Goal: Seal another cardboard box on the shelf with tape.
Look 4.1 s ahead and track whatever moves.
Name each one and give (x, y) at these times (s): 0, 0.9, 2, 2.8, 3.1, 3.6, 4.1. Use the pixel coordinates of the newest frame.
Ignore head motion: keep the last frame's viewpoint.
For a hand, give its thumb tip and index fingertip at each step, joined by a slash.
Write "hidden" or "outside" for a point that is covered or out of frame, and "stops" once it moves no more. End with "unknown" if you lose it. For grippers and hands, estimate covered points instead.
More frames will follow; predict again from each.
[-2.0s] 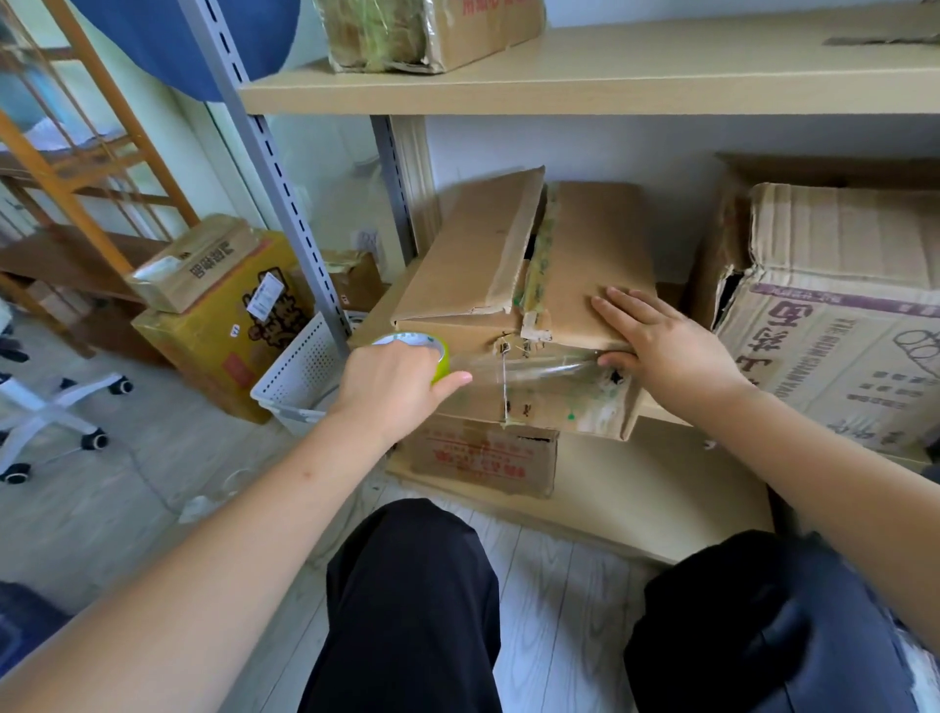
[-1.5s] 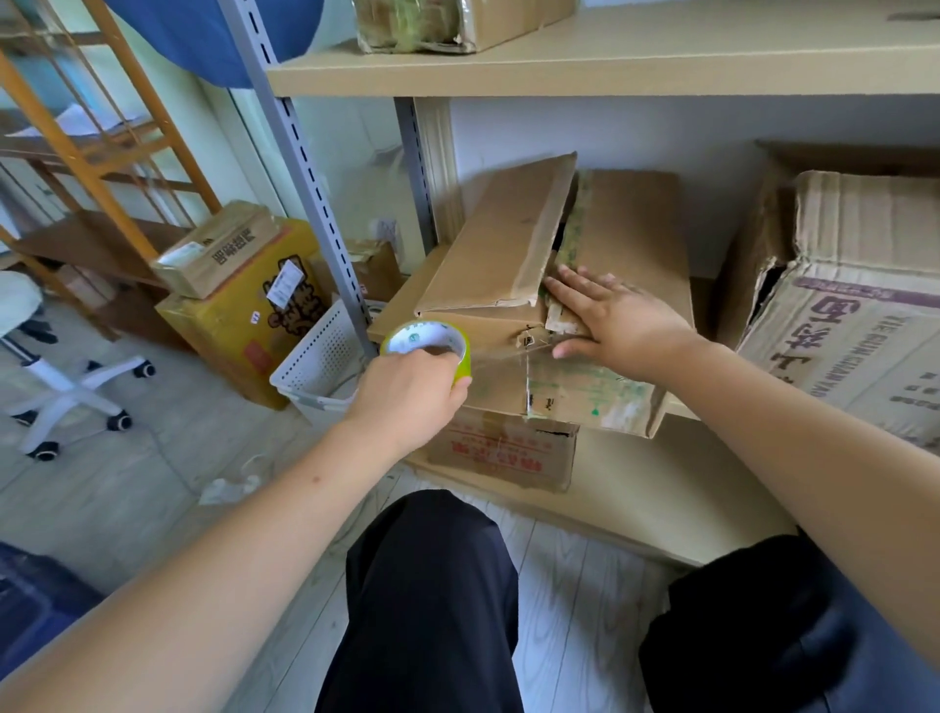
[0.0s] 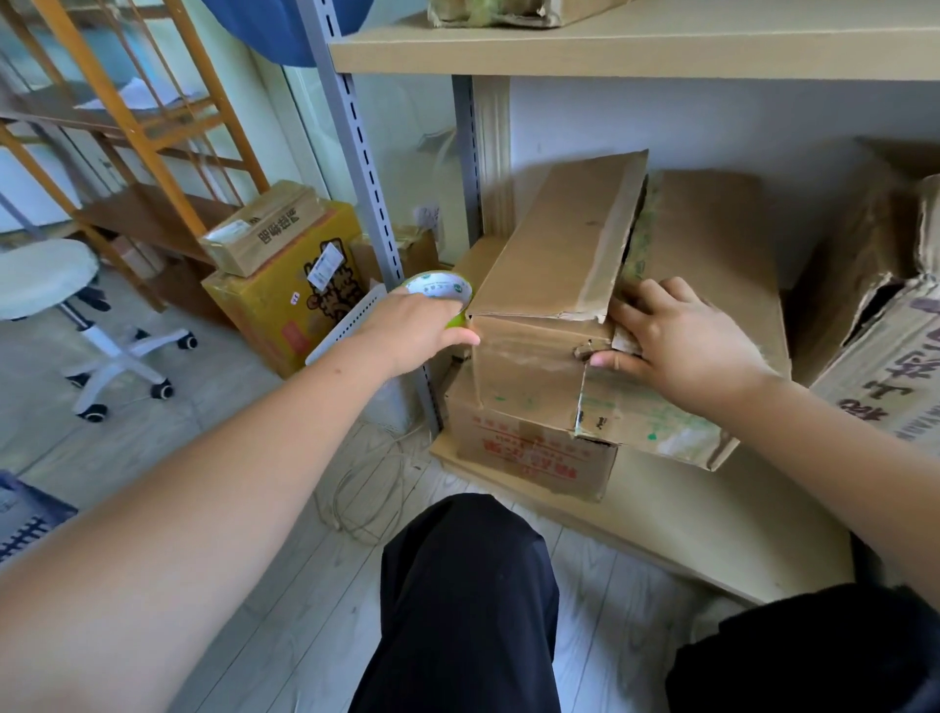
brown cardboard box with green print: (617, 294) (667, 287) (669, 284) (668, 315) stops
yellow-green roll of clear tape: (436, 295) (480, 317) (479, 350) hidden hidden (482, 372) (474, 328)
yellow-handled scissors: outside outside outside outside outside (681, 238) (499, 259)
left hand: (479, 333)/(440, 329) (519, 355)/(487, 362) (500, 355)/(477, 344) outside outside (506, 299)/(484, 324) (500, 357)/(489, 345)
right hand: (593, 356)/(603, 300) (544, 372)/(596, 364) (564, 349)/(593, 343) outside outside (674, 266)/(667, 293) (477, 274)/(495, 299)

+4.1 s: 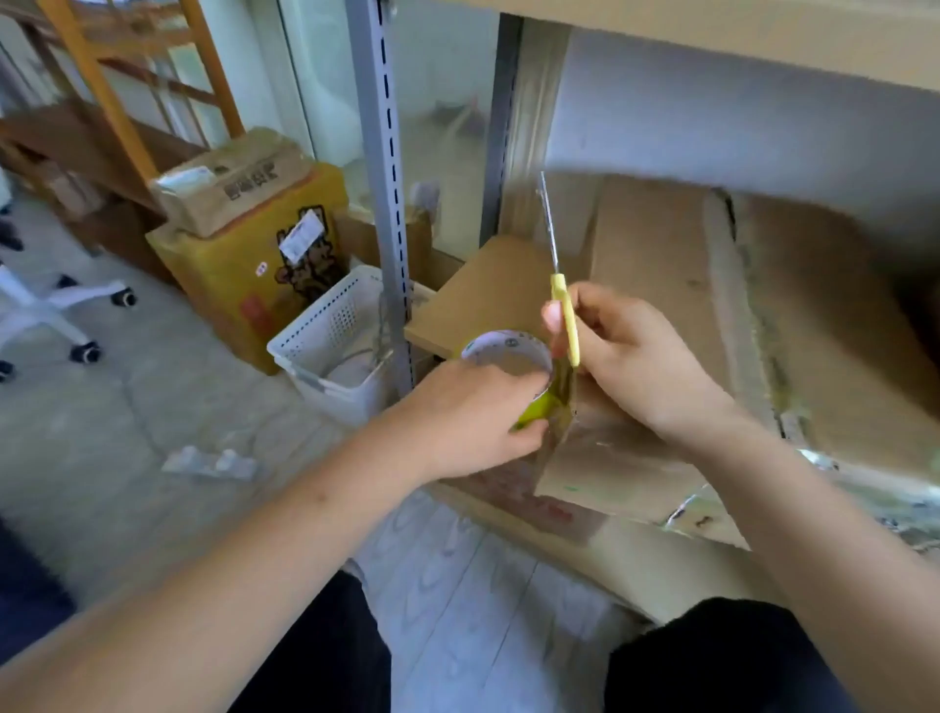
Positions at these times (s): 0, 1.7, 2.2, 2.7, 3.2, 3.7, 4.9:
yellow-green roll of clear tape: (508, 370) hidden hidden hidden hidden (504, 275) (775, 206)
yellow-handled scissors: (560, 290) hidden hidden hidden (691, 289) stops

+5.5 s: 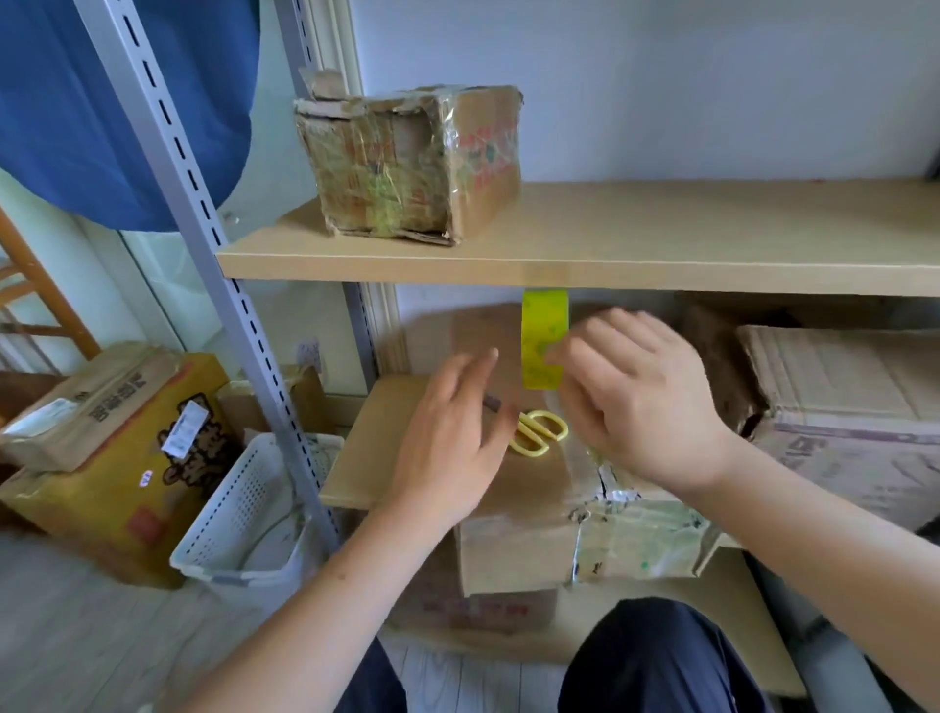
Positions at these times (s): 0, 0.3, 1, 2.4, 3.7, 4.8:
brown cardboard box with green print: (573, 463) (575, 437) (566, 439) (545, 428) (554, 446) (486, 444)
left hand: (521, 395)/(497, 348) (562, 492)/(538, 417) (520, 516)/(536, 418) (472, 490)/(442, 490) (527, 274)/(536, 304) (388, 439)/(309, 441)
right hand: (570, 350)/(557, 351) (558, 506)/(551, 426) (623, 502)/(611, 423) (632, 504)/(656, 515) (565, 281)/(549, 309) (559, 380)/(579, 392)

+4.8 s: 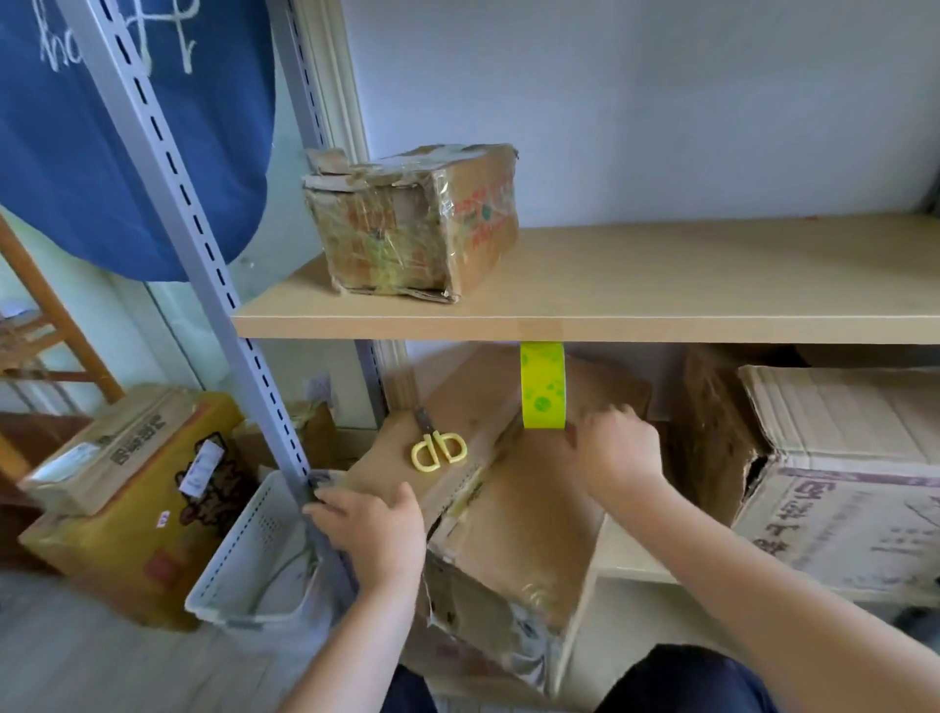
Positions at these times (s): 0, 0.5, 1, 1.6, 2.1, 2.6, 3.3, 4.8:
brown cardboard box with green print: (492, 492) (492, 497) (513, 496) (524, 499) (524, 499) (524, 499) (524, 499) (507, 490)
yellow-green roll of clear tape: (543, 385) (543, 385) (543, 385) (543, 392) (511, 400) (460, 470) (423, 447) (428, 428)
left hand: (396, 487)/(320, 491) (378, 455)/(334, 452) (401, 418)/(367, 403) (550, 335)/(561, 371) (531, 347)/(535, 376) (514, 430)/(461, 449) (476, 420)/(433, 434) (483, 408)/(432, 409)
right hand: (564, 424)/(585, 434) (592, 408)/(643, 405) (622, 436)/(669, 462) (539, 324)/(550, 366) (555, 297)/(546, 318) (646, 386)/(632, 400) (595, 382)/(590, 396) (660, 409)/(661, 432)

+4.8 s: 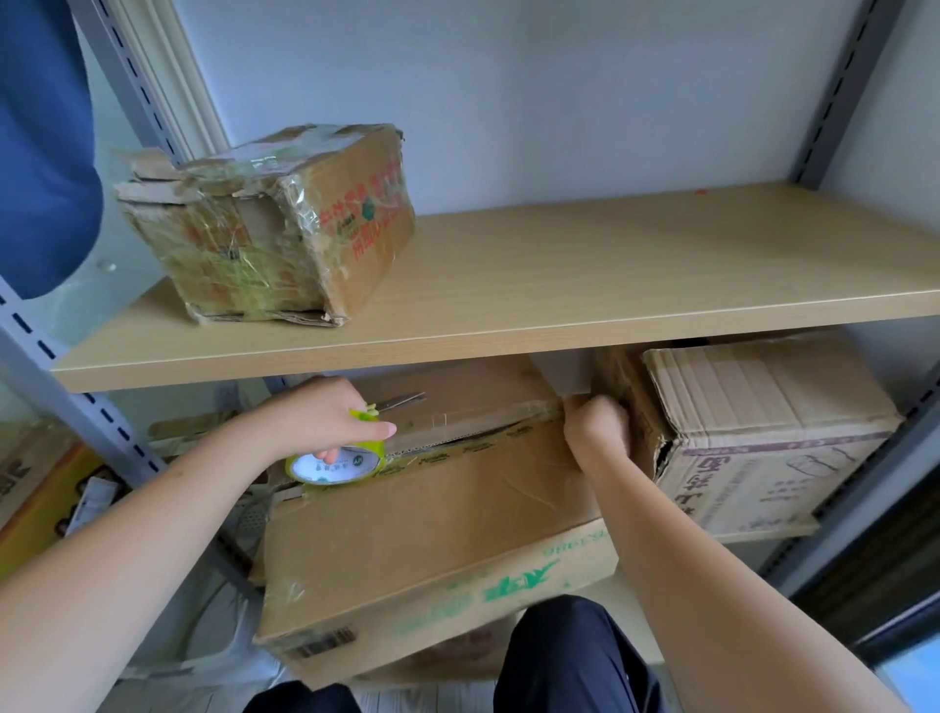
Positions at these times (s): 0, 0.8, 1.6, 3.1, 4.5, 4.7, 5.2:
brown cardboard box with green print: (433, 500) (434, 498) (434, 495) (469, 480) (428, 476) stops
yellow-green roll of clear tape: (336, 456) (294, 450) (213, 506) (284, 529) (288, 528) (288, 555) (284, 555)
yellow-handled scissors: (373, 410) (373, 410) (373, 410) (373, 410) (271, 457) (268, 469) (198, 565)
left hand: (394, 426)/(338, 436) (357, 428)/(295, 440) (291, 463)/(218, 482) (318, 505)/(317, 506) (303, 496)/(311, 488) (304, 512)/(316, 507) (291, 502)/(301, 514)
right hand: (575, 396)/(578, 417) (498, 393)/(514, 363) (433, 406)/(445, 372) (295, 480)/(299, 411) (300, 456)/(305, 485) (283, 458)/(289, 497) (219, 528)/(279, 622)

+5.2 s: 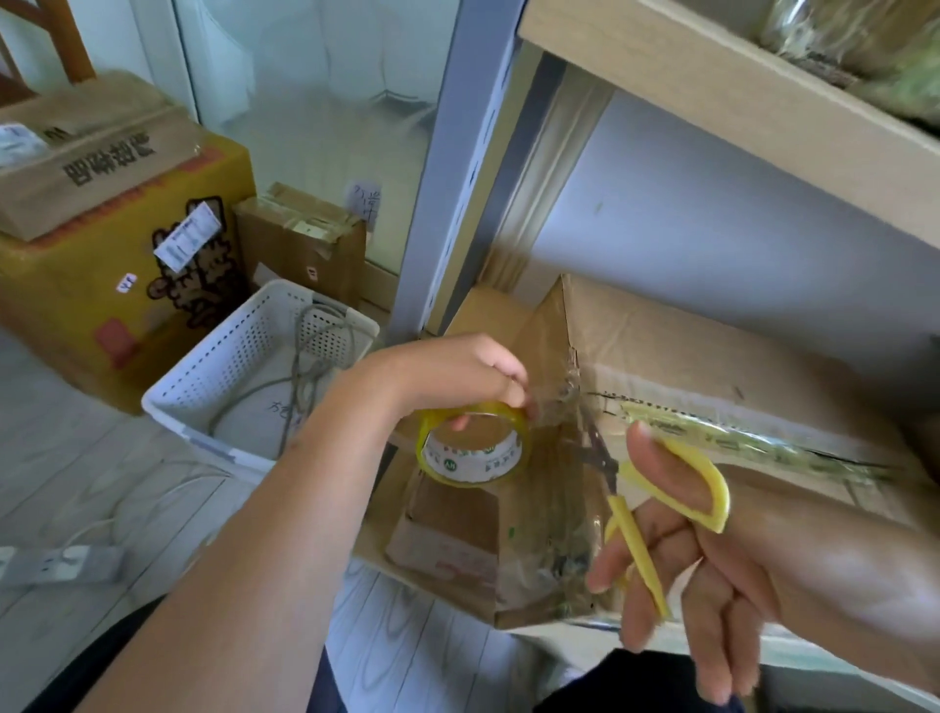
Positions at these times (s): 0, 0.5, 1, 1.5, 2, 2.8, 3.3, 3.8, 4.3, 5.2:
brown cardboard box with green print: (705, 441) (705, 441) (705, 441) (705, 441) (705, 441) (855, 530) outside outside (729, 438) outside
yellow-green roll of clear tape: (472, 441) (467, 444) (456, 451) (455, 447) (465, 439) (705, 330) (820, 350) outside outside outside
yellow-handled scissors: (624, 485) (557, 460) (552, 456) (542, 346) (615, 320) outside outside outside outside outside
left hand: (528, 390)/(535, 413) (514, 388)/(502, 408) (502, 399)/(500, 421) (499, 395)/(501, 415) (507, 383)/(508, 406) (739, 336)/(733, 329) (867, 327)/(836, 314) outside outside outside
right hand: (630, 428)/(595, 596) (519, 407)/(531, 519) (515, 442)/(523, 516) (527, 361)/(560, 381) (629, 327)/(614, 359) outside outside outside (911, 487)/(895, 480) outside

